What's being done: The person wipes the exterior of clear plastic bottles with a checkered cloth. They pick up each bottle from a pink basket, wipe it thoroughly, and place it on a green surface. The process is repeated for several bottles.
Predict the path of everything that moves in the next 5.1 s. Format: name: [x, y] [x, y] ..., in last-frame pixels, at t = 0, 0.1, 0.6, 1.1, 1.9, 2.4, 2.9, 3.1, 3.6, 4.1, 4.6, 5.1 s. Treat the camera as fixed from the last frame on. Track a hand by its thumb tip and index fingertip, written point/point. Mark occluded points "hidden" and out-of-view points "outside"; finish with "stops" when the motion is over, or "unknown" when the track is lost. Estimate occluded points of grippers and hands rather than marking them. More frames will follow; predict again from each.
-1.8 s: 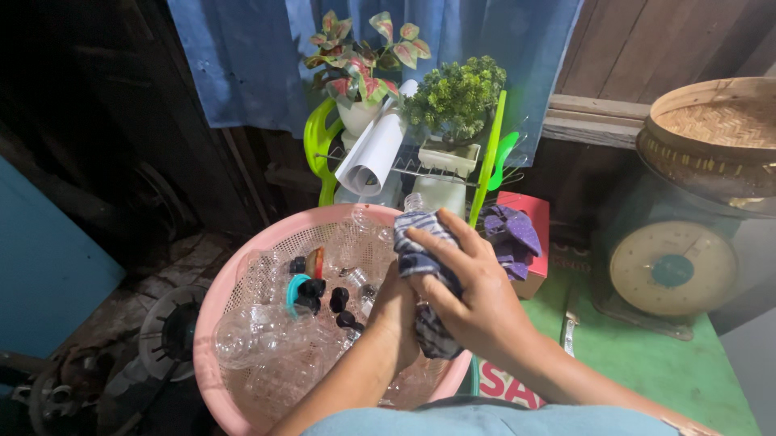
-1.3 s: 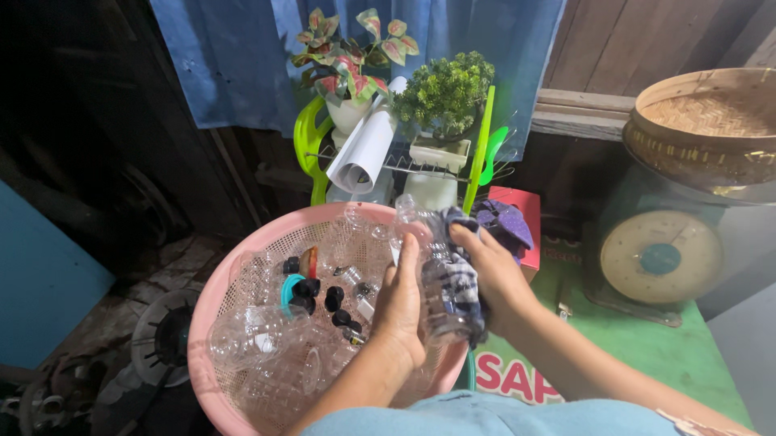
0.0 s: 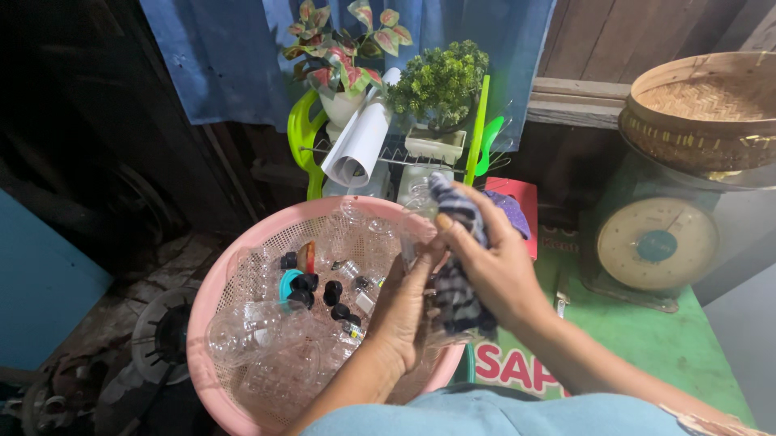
blue and white checkered cloth: [458, 260] [470, 248] [511, 240] [503, 231] [417, 257] [471, 263] [493, 275] [487, 253] [444, 334] [487, 237] [501, 245] [433, 254]
clear plastic bottle: [434, 257] [438, 264] [470, 281] [454, 280] [425, 262] [437, 263] [433, 251] [406, 235] [426, 215] [414, 242] [432, 257] [433, 278]
left hand: [436, 243]/[440, 246] [440, 243]/[452, 252] [421, 238]/[499, 279] [476, 272]/[447, 237] [413, 235]/[440, 233] [391, 222]/[443, 236] [385, 213]/[448, 243] [345, 197]/[427, 223] [357, 187]/[464, 208] [351, 212]/[426, 221] [379, 224]/[440, 243] [402, 248]/[439, 255]
right hand: [443, 223]/[451, 192] [454, 208]/[452, 193] [504, 176]/[461, 185] [482, 199]/[476, 191] [406, 289]/[401, 245] [470, 215]/[452, 220] [498, 226]/[471, 216] [515, 224]/[488, 222] [446, 295]/[436, 270] [513, 218]/[488, 212] [503, 218]/[512, 183] [427, 276]/[431, 224]

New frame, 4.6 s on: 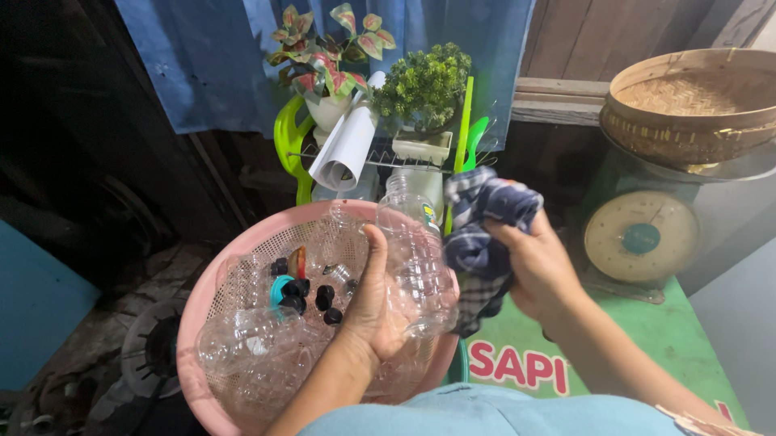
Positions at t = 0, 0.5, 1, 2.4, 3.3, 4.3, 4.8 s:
blue and white checkered cloth: [485, 242] [418, 254] [467, 265] [501, 230] [477, 266] [429, 254] [392, 289]
clear plastic bottle: [418, 257] [421, 278] [443, 286] [462, 298] [445, 294] [426, 300] [390, 259]
left hand: [364, 226]/[426, 243] [389, 249]/[426, 255] [463, 270]/[433, 254] [436, 269]/[490, 290] [433, 241]/[459, 277] [386, 242]/[438, 269] [359, 220]/[421, 235]
right hand: [485, 216]/[493, 182] [413, 276]/[415, 224] [448, 211]/[437, 211] [487, 208]/[464, 204] [472, 217]/[443, 238] [416, 258]/[415, 239] [418, 331]/[378, 277]

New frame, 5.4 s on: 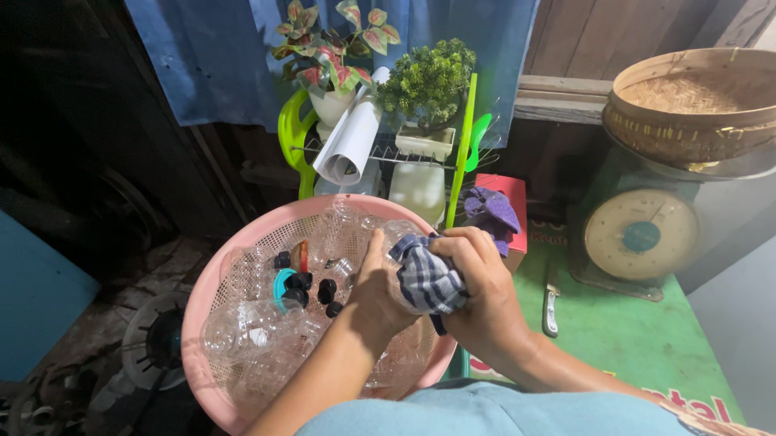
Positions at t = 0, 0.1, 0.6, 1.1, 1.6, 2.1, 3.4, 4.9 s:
blue and white checkered cloth: [429, 279] [437, 272] [464, 238] [479, 277] [478, 279] [442, 285] [498, 235] [461, 241]
clear plastic bottle: [406, 262] [407, 261] [444, 286] [450, 280] [440, 263] [428, 253] [591, 287] [514, 291]
left hand: [377, 233]/[436, 239] [377, 234]/[430, 234] [416, 232]/[444, 243] [425, 226]/[441, 235] [402, 206]/[438, 230] [397, 205]/[432, 218] [524, 270]/[537, 239] [474, 224]/[471, 210]
right hand: [441, 295]/[434, 250] [438, 286]/[437, 246] [443, 217]/[437, 214] [472, 217]/[442, 239] [462, 238]/[447, 239] [436, 313]/[434, 255] [550, 198]/[516, 205] [517, 270]/[515, 247]

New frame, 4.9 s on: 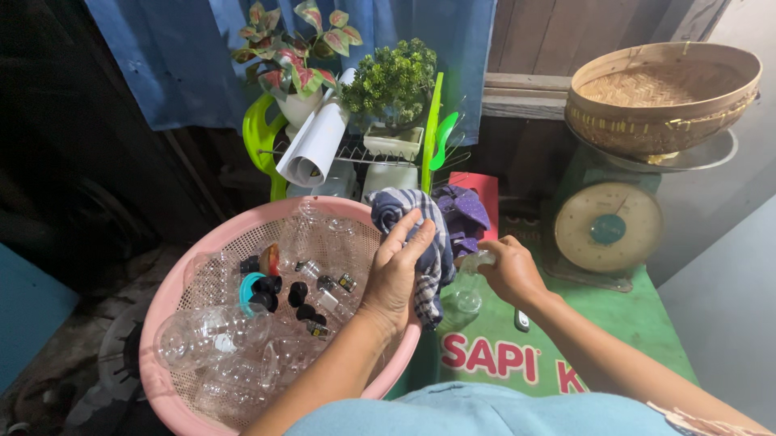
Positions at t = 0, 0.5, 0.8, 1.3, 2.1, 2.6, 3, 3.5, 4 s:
blue and white checkered cloth: [418, 242] [419, 243] [422, 245] [466, 254] [441, 263] [386, 258] [367, 271] [390, 246] [448, 253]
clear plastic bottle: [466, 291] [465, 295] [441, 287] stops
clear plastic bottle with dark label: hidden hidden hidden hidden [351, 290] [380, 310] [351, 274] [389, 300] [411, 301]
left hand: [427, 225]/[428, 212] [428, 228]/[430, 215] [431, 228]/[434, 215] [420, 246]/[408, 218] [351, 252]/[350, 255] [342, 261]/[381, 276] [314, 242]/[352, 257] [350, 257]/[389, 277] [371, 249]/[427, 283]
right hand: [483, 268]/[480, 246] [482, 273]/[479, 249] [476, 253]/[481, 233] [455, 235]/[450, 234] [438, 238]/[432, 202] [364, 259]/[360, 244] [357, 311]/[351, 277] [365, 243]/[358, 232] [401, 213]/[393, 223]

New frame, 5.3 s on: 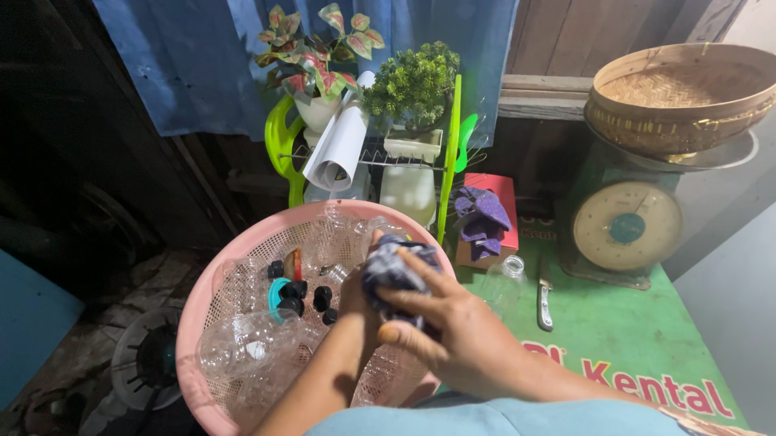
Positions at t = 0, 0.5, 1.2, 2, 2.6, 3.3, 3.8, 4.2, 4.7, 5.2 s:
blue and white checkered cloth: [398, 276] [450, 263] [440, 235] [472, 258] [489, 253] [477, 268] [392, 267] [389, 281] [441, 248] [476, 258]
clear plastic bottle with dark label: [390, 269] [427, 292] [424, 291] [439, 315] [451, 316] [447, 297] [386, 263] [385, 256] [431, 304] [436, 309]
left hand: [371, 238]/[407, 246] [391, 242]/[430, 261] [395, 240]/[416, 241] [476, 309]/[422, 276] [451, 293]/[457, 286] [423, 235]/[456, 267] [354, 222]/[409, 238] [352, 223]/[407, 233] [389, 237]/[435, 269] [398, 238]/[447, 278]
right hand: [391, 338]/[387, 295] [428, 221]/[418, 214] [409, 231]/[414, 203] [424, 226]/[425, 226] [446, 223]/[434, 228] [449, 210]/[438, 223] [393, 313]/[378, 286] [391, 305]/[387, 291] [419, 213]/[410, 208] [435, 212]/[428, 208]

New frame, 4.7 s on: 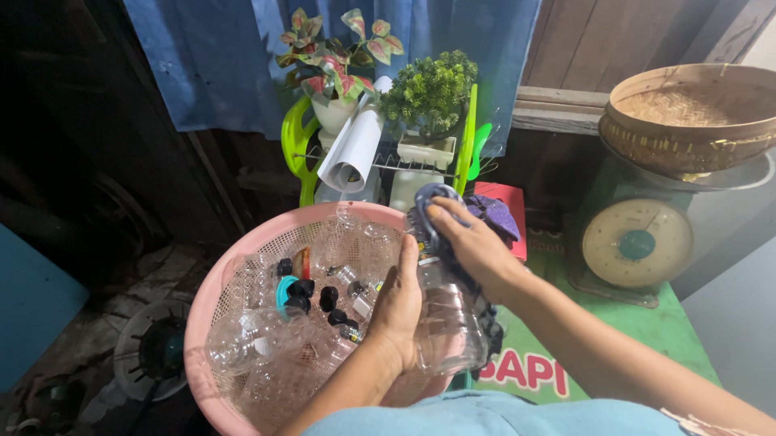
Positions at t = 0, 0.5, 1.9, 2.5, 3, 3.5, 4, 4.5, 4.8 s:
blue and white checkered cloth: [455, 248] [490, 260] [486, 265] [487, 261] [492, 266] [419, 267] [421, 255] [493, 269] [482, 263]
clear plastic bottle with dark label: [444, 303] [449, 308] [443, 321] [441, 314] [455, 300] [397, 272] [419, 295] [457, 312] [446, 320]
left hand: [406, 234]/[448, 269] [415, 236]/[460, 278] [466, 290]/[467, 289] [468, 286]/[425, 251] [449, 252]/[466, 261] [376, 215]/[397, 253] [390, 243]/[408, 251] [415, 245]/[471, 275] [441, 253]/[441, 266]
right hand: [436, 213]/[426, 208] [452, 212]/[444, 208] [452, 224]/[451, 203] [448, 222]/[453, 205] [474, 186]/[449, 203] [400, 283]/[405, 253] [400, 262]/[407, 229] [450, 206]/[438, 210] [442, 230]/[438, 227]

